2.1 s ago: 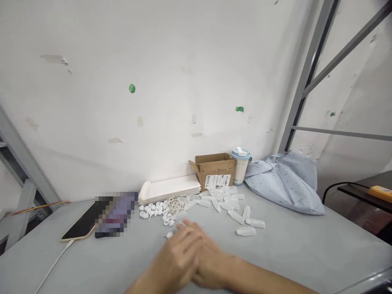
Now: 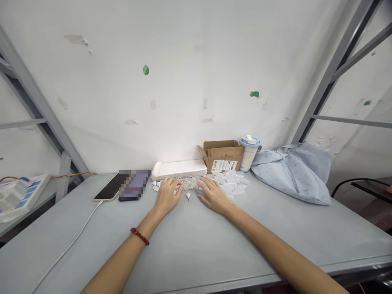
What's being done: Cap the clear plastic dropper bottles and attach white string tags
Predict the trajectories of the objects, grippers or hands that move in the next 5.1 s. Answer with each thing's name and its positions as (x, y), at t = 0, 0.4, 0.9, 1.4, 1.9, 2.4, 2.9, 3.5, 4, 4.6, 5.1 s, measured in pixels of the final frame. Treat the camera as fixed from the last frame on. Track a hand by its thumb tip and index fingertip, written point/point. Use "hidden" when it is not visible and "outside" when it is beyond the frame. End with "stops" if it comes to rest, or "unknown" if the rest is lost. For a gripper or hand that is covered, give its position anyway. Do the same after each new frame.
white bottle cap: (188, 196) (190, 198) (174, 196) hidden hidden hidden hidden hidden hidden hidden hidden
left hand: (181, 186)/(182, 187) (190, 196)/(192, 195) (173, 193)/(177, 195) (185, 193)/(192, 187) (192, 193)/(196, 183) (186, 186)/(189, 180) (192, 190)/(194, 185) (187, 185)/(189, 185) (188, 186)/(190, 186) (191, 188)/(195, 187) (193, 192)/(195, 189)
right hand: (199, 194)/(196, 183) (200, 195)/(193, 185) (199, 195)/(195, 188) (199, 195)/(196, 188) (200, 194)/(197, 190) (199, 195)/(196, 191) (200, 193)/(196, 192) (203, 190)/(195, 188) (200, 191)/(200, 187) (199, 194)/(198, 185) (196, 195)/(193, 188)

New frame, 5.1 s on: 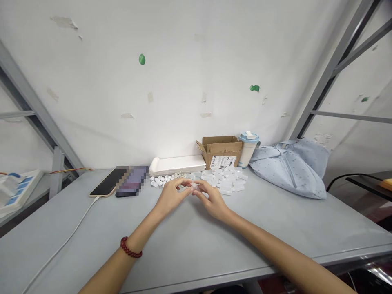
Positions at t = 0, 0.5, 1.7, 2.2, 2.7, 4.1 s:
clear plastic dropper bottle: (196, 188) (198, 189) (196, 195) (197, 194) (190, 195) hidden
left hand: (192, 187)/(194, 184) (192, 188)/(196, 187) (197, 201)/(202, 189) (196, 199)/(199, 187) (192, 201)/(193, 191) (148, 221)/(155, 206)
right hand: (195, 191)/(192, 183) (200, 184)/(196, 183) (196, 188)/(191, 188) (197, 187)/(193, 188) (192, 198)/(186, 191) (189, 201)/(187, 200)

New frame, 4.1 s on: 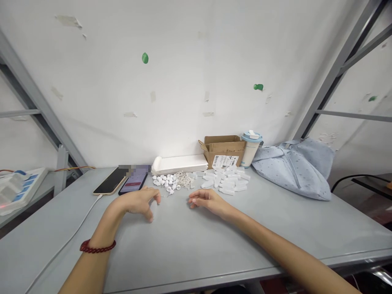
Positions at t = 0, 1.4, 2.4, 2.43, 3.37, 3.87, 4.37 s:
clear plastic dropper bottle: hidden (153, 208) (159, 208) (159, 208) (163, 212) stops
left hand: (151, 219)/(157, 205) (151, 219)/(155, 200) (154, 220)/(162, 201) (154, 220)/(163, 201) (181, 190)/(183, 192) (176, 181)/(178, 183) (189, 193)/(196, 190)
right hand: (192, 200)/(189, 200) (191, 200)/(190, 200) (192, 201)/(191, 201) (192, 201)/(191, 201) (213, 291)/outside unknown

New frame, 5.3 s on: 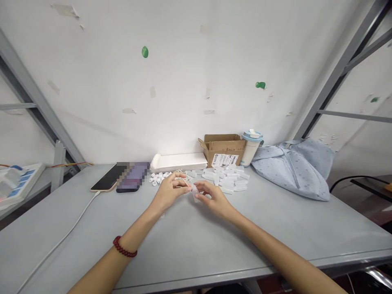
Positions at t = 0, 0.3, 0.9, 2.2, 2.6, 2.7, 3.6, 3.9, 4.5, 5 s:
clear plastic dropper bottle: (195, 192) (195, 196) (195, 198) (198, 200) (172, 196) (169, 199) (166, 209) (167, 208) stops
left hand: (191, 187)/(186, 178) (192, 186)/(192, 184) (193, 190)/(196, 186) (199, 204)/(203, 193) (176, 204)/(176, 188) (172, 207)/(173, 191) (157, 222)/(161, 202) (158, 219)/(161, 203) (161, 217)/(164, 198) (167, 179)/(174, 174)
right hand: (196, 195)/(193, 186) (195, 197)/(193, 187) (195, 199)/(191, 188) (196, 192)/(198, 189) (195, 192)/(195, 195) (195, 191)/(196, 195) (172, 226)/(171, 207) (167, 222)/(166, 199) (170, 219)/(169, 197) (202, 178)/(199, 171)

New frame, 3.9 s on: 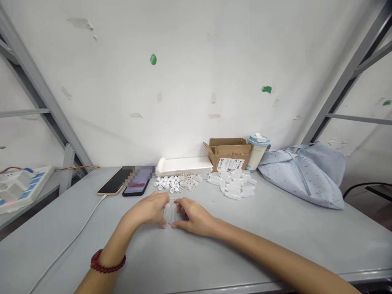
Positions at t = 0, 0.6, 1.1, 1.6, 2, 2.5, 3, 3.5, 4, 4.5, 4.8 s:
clear plastic dropper bottle: hidden hidden hidden hidden (198, 178) (203, 178) (200, 182) (207, 187) (203, 193) (197, 194) (196, 194)
white string tag: hidden hidden hidden hidden hidden (178, 177) (184, 186) (183, 187) (190, 184) (194, 189) hidden
left hand: (164, 225)/(167, 207) (167, 223)/(170, 202) (173, 183)/(179, 178) (184, 193)/(195, 186) (182, 187)/(193, 179) (182, 177)/(179, 175) (186, 182)/(188, 179) (191, 183)/(190, 182) (193, 183)/(193, 186) (197, 190)/(196, 196) (191, 187)/(192, 185)
right hand: (173, 228)/(172, 204) (176, 225)/(175, 202) (208, 182)/(204, 175) (202, 186)/(197, 182) (201, 187)/(197, 184) (206, 179)/(204, 175) (203, 182)/(203, 179) (202, 185)/(202, 186) (201, 187)/(203, 190) (195, 198)/(191, 188) (196, 192)/(193, 187)

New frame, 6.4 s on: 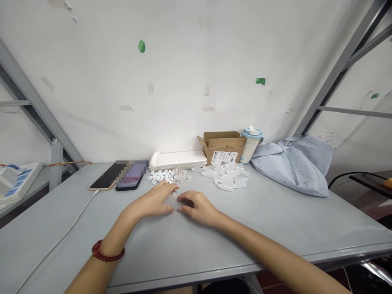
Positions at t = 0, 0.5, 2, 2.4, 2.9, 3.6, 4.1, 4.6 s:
clear plastic dropper bottle: hidden hidden hidden hidden hidden (195, 181) (189, 187) (190, 191)
left hand: (172, 208)/(179, 191) (177, 207)/(180, 192) (185, 186)/(190, 179) (181, 183)/(185, 173) (176, 179)/(181, 177) (181, 182)/(183, 184) (183, 185)/(189, 185) (186, 188)/(193, 186)
right hand: (180, 209)/(175, 202) (180, 209)/(175, 203) (186, 188)/(183, 174) (192, 183)/(188, 176) (210, 180)/(201, 174) (197, 184)/(192, 174) (188, 193)/(184, 182) (188, 191)/(185, 185)

